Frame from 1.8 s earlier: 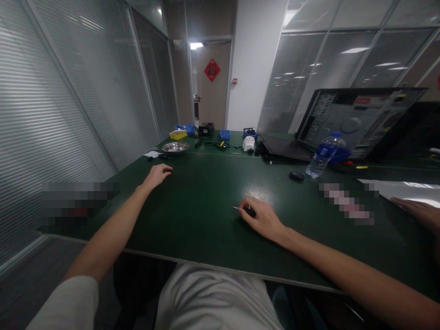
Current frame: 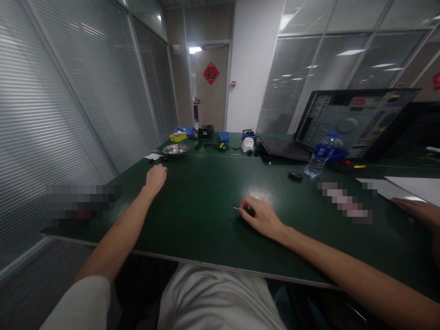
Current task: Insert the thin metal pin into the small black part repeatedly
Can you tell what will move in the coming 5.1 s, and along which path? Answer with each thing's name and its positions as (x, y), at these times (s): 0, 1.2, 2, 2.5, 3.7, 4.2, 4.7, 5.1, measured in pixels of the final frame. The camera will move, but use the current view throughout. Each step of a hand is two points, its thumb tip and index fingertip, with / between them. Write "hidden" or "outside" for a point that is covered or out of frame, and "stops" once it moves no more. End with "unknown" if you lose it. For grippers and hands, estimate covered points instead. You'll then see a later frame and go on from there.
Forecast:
small black oval part: hidden (225, 211) (228, 213) (227, 212) (226, 210) (226, 210) (220, 202) (201, 185)
left hand: (168, 174)/(170, 174) (228, 214)/(231, 209) (231, 216)/(234, 212) (234, 212)/(234, 213) (223, 200)/(226, 202) (219, 199)/(224, 201) (227, 208)/(228, 206) (205, 190)/(208, 185)

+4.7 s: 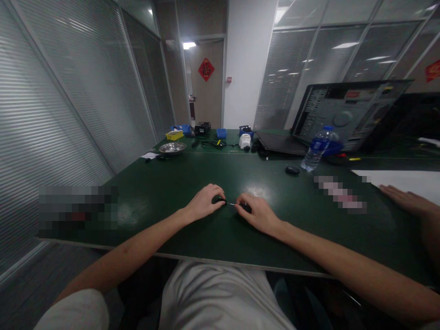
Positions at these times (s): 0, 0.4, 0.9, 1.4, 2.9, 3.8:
small black-handled screwdriver: (243, 206) (243, 207) (243, 207) (243, 208) (243, 209) (237, 199)
small black oval part: (218, 199) (198, 183) (150, 174) hidden (218, 205) (221, 200)
left hand: (225, 204)/(226, 202) (202, 187)/(206, 182) (154, 174)/(157, 173) unknown
right hand: (237, 206)/(238, 207) (237, 207)/(238, 208) (237, 207)/(238, 208) (237, 207)/(238, 208) (237, 210)/(238, 210) (232, 198)/(232, 199)

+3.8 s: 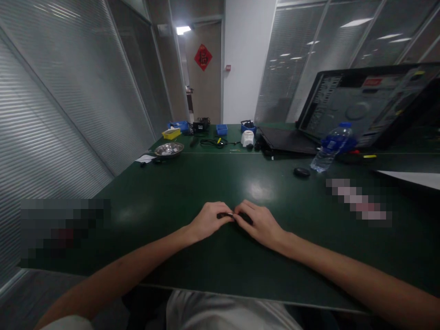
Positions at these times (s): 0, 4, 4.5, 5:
small black-handled screwdriver: (243, 217) hidden hidden (357, 288)
small black oval part: (224, 216) (225, 201) stops
left hand: (234, 220)/(236, 219) (148, 300)/(141, 288) (184, 245)/(194, 242) (217, 196)/(220, 196)

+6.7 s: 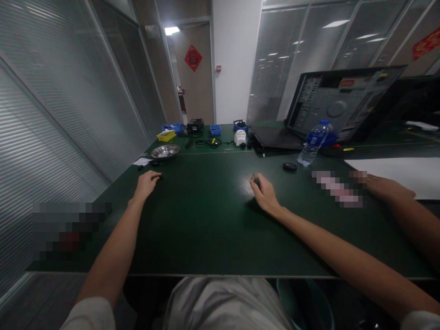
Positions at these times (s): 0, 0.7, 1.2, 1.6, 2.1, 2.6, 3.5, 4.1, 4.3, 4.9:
small black-handled screwdriver: (256, 182) (255, 181) (255, 182) (250, 186) (243, 200) (242, 202) (240, 204) (241, 200) stops
small black oval part: (157, 177) (156, 176) (175, 183) (193, 189) (220, 200) (219, 201) (218, 199) (222, 202) (219, 199) (168, 177)
left hand: (159, 177)/(162, 175) (157, 177)/(160, 175) (159, 177)/(159, 178) (170, 179)/(171, 179) (227, 205)/(230, 197) (226, 203)/(229, 201) (226, 200)/(228, 198) (226, 206)/(230, 200) (225, 204)/(227, 201) (170, 181)/(173, 176)
right hand: (253, 182)/(252, 185) (252, 182)/(252, 185) (250, 183)/(251, 185) (244, 187)/(246, 187) (237, 202)/(235, 200) (238, 203)/(235, 204) (234, 205)/(233, 204) (236, 202)/(234, 201) stops

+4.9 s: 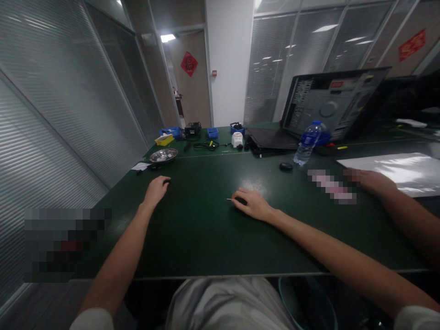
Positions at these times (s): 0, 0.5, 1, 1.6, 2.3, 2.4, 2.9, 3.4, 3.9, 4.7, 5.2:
small black oval part: (167, 181) (152, 181) (150, 181) hidden hidden hidden (195, 187) (217, 202) (217, 202) (219, 203) (224, 205)
left hand: (169, 184)/(172, 180) (154, 182)/(156, 179) (151, 182)/(153, 181) (152, 182)/(153, 182) (152, 182)/(152, 182) (151, 182)/(151, 182) (199, 190)/(202, 187) (224, 205)/(226, 202) (224, 205)/(227, 203) (227, 205)/(229, 205) (218, 197)/(222, 196)

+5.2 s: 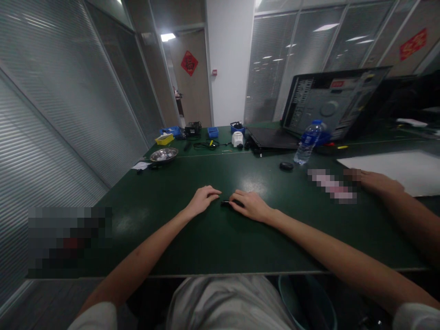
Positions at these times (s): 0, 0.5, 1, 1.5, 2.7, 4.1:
small black-handled screwdriver: (237, 204) (243, 195) (244, 194) (243, 193) (243, 194) (240, 200)
small black oval part: (225, 204) (221, 203) (214, 194) (162, 179) (142, 183) (220, 199)
left hand: (219, 196)/(223, 195) (227, 204)/(230, 200) (215, 197)/(218, 194) (165, 180)/(167, 178) (141, 184)/(144, 182) (226, 202)/(227, 200)
right hand: (232, 204)/(231, 203) (236, 195)/(235, 196) (238, 193)/(237, 193) (238, 193)/(237, 194) (238, 194)/(237, 195) (235, 202)/(234, 201)

